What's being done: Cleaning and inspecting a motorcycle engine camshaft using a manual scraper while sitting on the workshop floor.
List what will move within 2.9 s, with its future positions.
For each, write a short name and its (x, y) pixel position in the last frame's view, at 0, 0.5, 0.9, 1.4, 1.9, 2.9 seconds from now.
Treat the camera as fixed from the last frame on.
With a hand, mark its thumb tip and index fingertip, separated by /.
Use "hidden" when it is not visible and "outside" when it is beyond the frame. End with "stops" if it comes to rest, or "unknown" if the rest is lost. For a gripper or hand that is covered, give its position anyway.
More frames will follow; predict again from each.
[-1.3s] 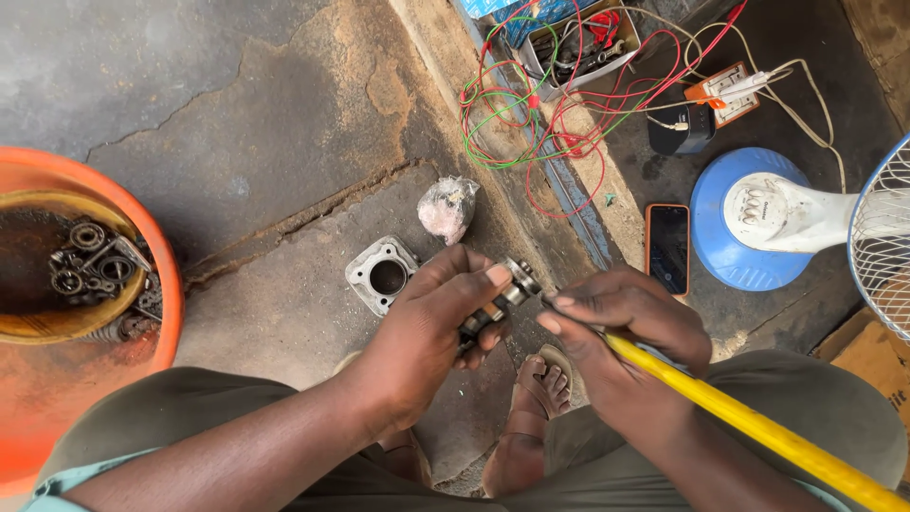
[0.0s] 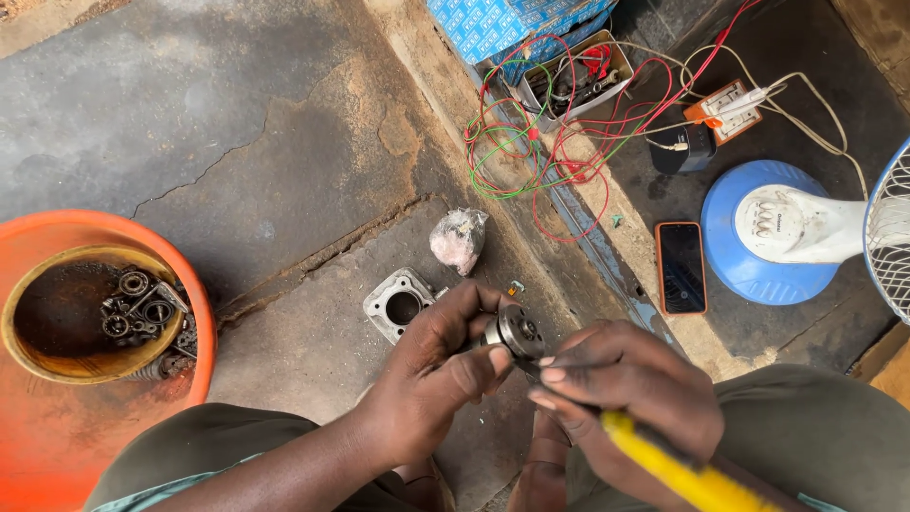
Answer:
metal camshaft with bearings: (500, 331) (491, 324) (473, 310) (484, 313) (485, 316) (527, 331)
yellow utility knife scraper: (663, 461) (685, 451) (697, 427) (695, 427) (694, 427) (674, 419)
left hand: (503, 356)/(513, 317) (514, 356)/(505, 280) (505, 322)/(476, 260) (495, 332)/(488, 273) (505, 329)/(496, 269) (538, 343)/(550, 312)
right hand: (535, 392)/(556, 371) (545, 373)/(568, 355) (552, 356)/(575, 338) (550, 355)/(570, 339) (553, 356)/(574, 335) (565, 336)/(588, 328)

